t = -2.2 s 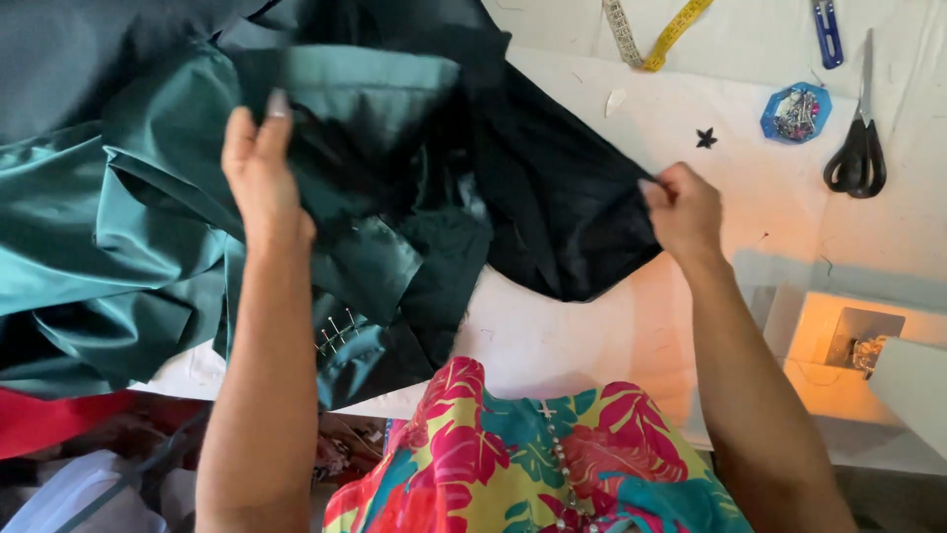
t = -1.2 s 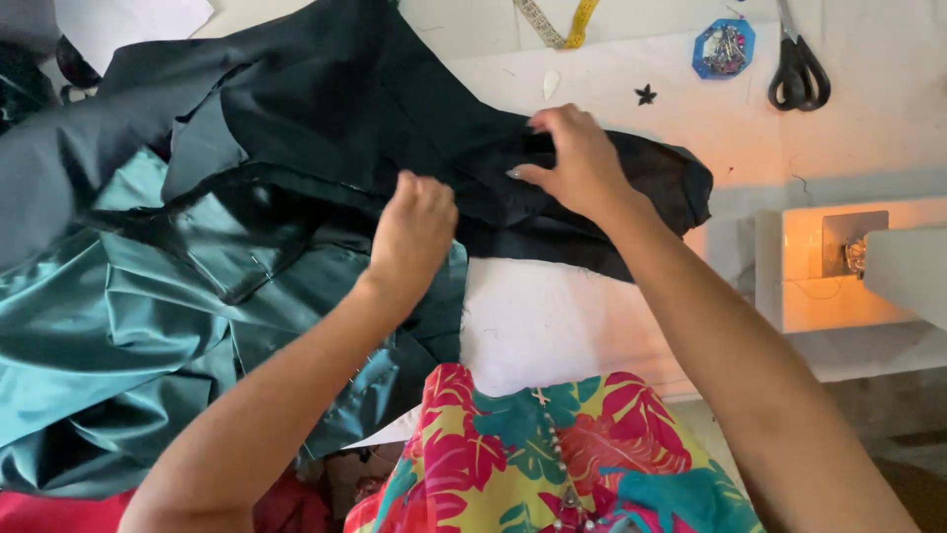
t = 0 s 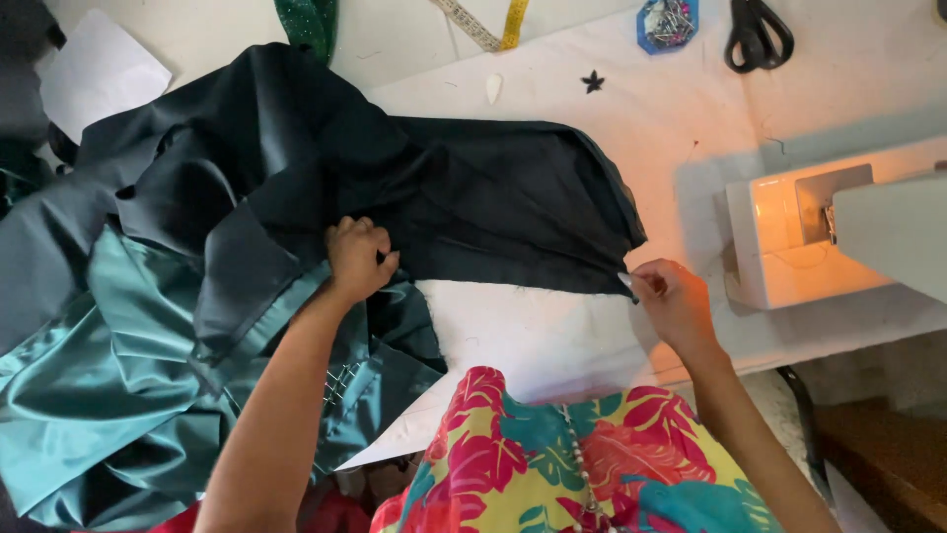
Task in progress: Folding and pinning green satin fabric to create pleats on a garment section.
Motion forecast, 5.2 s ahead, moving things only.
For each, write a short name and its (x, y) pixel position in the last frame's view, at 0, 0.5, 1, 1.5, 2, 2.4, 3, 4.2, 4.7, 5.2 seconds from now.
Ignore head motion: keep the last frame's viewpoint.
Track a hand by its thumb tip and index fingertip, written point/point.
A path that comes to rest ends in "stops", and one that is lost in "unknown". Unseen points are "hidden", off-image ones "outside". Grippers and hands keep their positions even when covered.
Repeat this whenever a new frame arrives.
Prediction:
left hand: (399, 250)/(384, 251) (293, 182)/(298, 173) (141, 184)/(198, 162) (555, 293)/(553, 271) (437, 280)/(427, 256) (405, 310)/(394, 281) (419, 284)/(414, 283) (366, 216)/(379, 201) (426, 244)/(437, 232) (415, 230)/(428, 234)
right hand: (631, 280)/(635, 274) (621, 263)/(627, 258) (630, 265)/(643, 264) (630, 259)/(633, 264) (645, 275)/(651, 281) (636, 314)/(643, 306) (656, 319)/(673, 314) (600, 290)/(607, 274) (594, 291)/(603, 278) (599, 290)/(609, 274)

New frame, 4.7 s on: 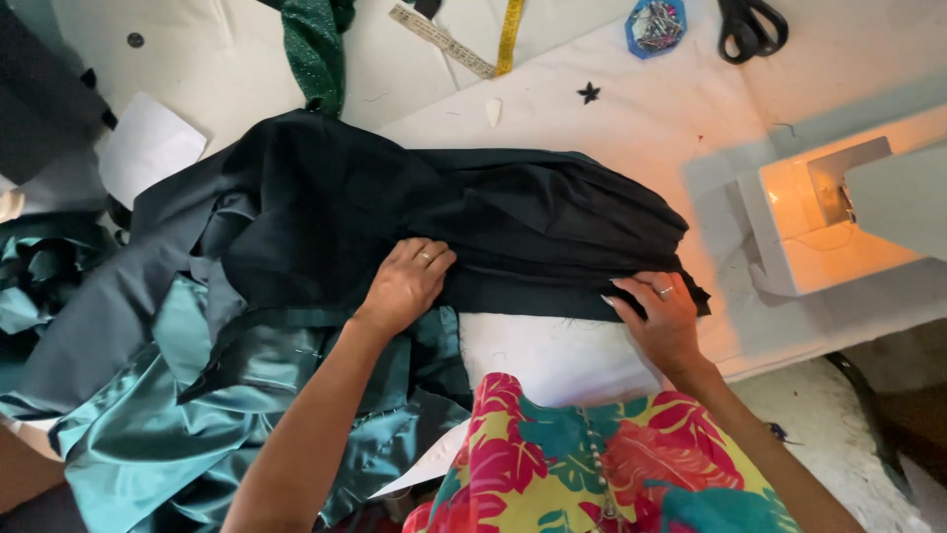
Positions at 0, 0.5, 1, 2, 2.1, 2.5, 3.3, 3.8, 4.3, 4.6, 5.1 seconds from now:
dark green satin garment: (340, 252) (344, 249) (354, 239) (368, 237) (367, 237) (364, 237) (370, 236) (372, 234) stops
left hand: (444, 268)/(454, 255) (433, 256)/(446, 258) (454, 268)/(466, 255) (663, 299)/(657, 289) (664, 299)/(657, 288) (662, 300)/(654, 287) (666, 304)/(653, 298) (663, 312)/(655, 304) (683, 317)/(671, 297) (674, 312)/(668, 302) (671, 316)/(667, 300)
right hand: (612, 296)/(620, 283) (617, 295)/(626, 277) (654, 300)/(669, 281) (700, 300)/(718, 292) (700, 301)/(720, 294) (712, 311)/(697, 298) (699, 308)/(699, 289) (703, 311)/(703, 294) (702, 313)/(703, 295) (700, 317)/(703, 296) (708, 323)/(686, 304)

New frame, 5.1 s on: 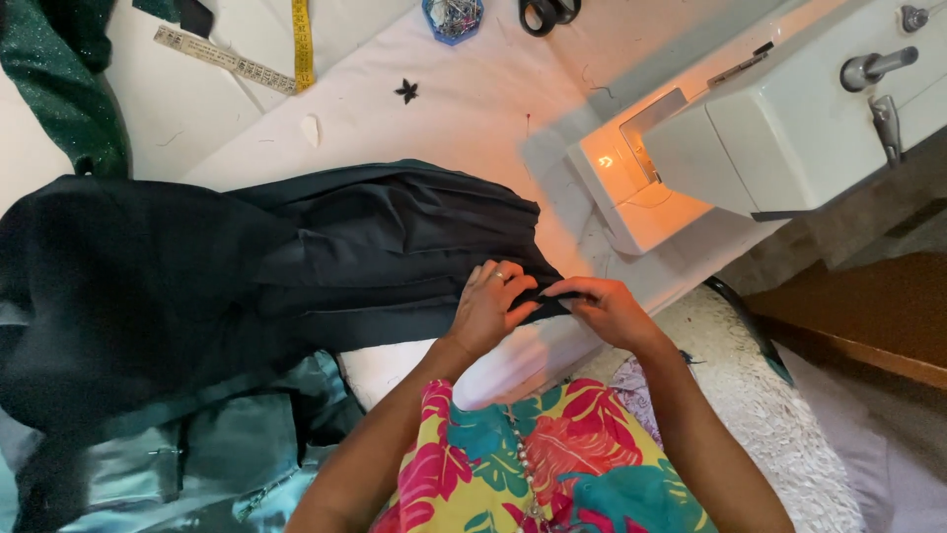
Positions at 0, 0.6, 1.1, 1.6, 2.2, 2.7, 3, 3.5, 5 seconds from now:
left hand: (538, 304)/(531, 288) (541, 299)/(532, 292) (542, 300)/(533, 290) (530, 303)/(526, 298) (536, 291)/(530, 282) (533, 297)/(524, 296) (535, 299)/(527, 297) (537, 307)/(529, 288) (524, 303)/(516, 300)
right hand: (570, 302)/(547, 289) (567, 301)/(548, 280) (552, 305)/(548, 279) (553, 299)/(552, 278) (553, 299)/(555, 277) (564, 299)/(562, 279) (570, 297)/(567, 285) (574, 294)/(572, 286) (561, 308)/(558, 283)

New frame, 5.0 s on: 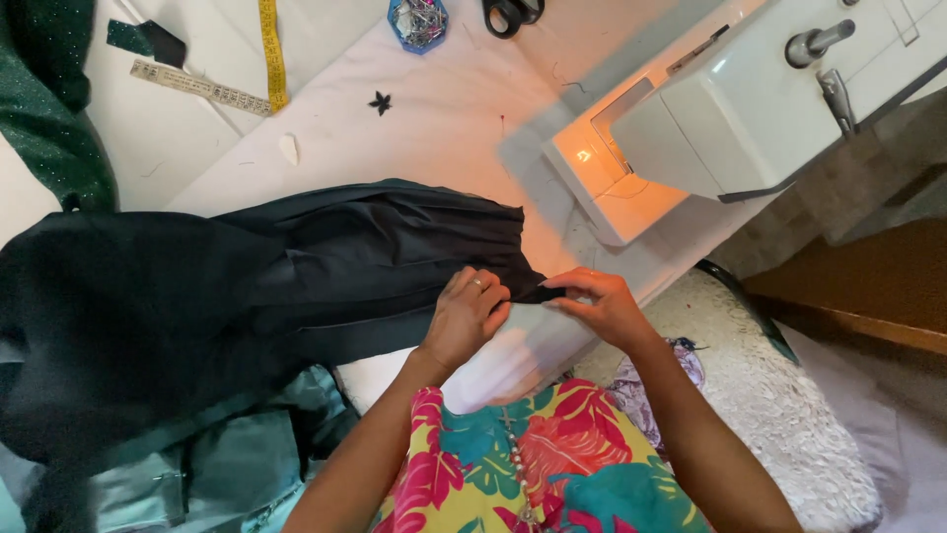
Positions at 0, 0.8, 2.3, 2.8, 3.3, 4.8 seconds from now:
dark green satin garment: (185, 329) (182, 332) (170, 315) stops
left hand: (513, 302)/(505, 299) (498, 299)/(502, 294) (461, 295)/(461, 287) (465, 297)/(470, 271) (474, 302)/(481, 273) (504, 317)/(481, 271)
right hand: (549, 303)/(544, 278) (556, 285)/(551, 281) (498, 259)/(493, 256) (486, 232)/(488, 217) (475, 219)/(477, 213) (495, 244)/(497, 245)

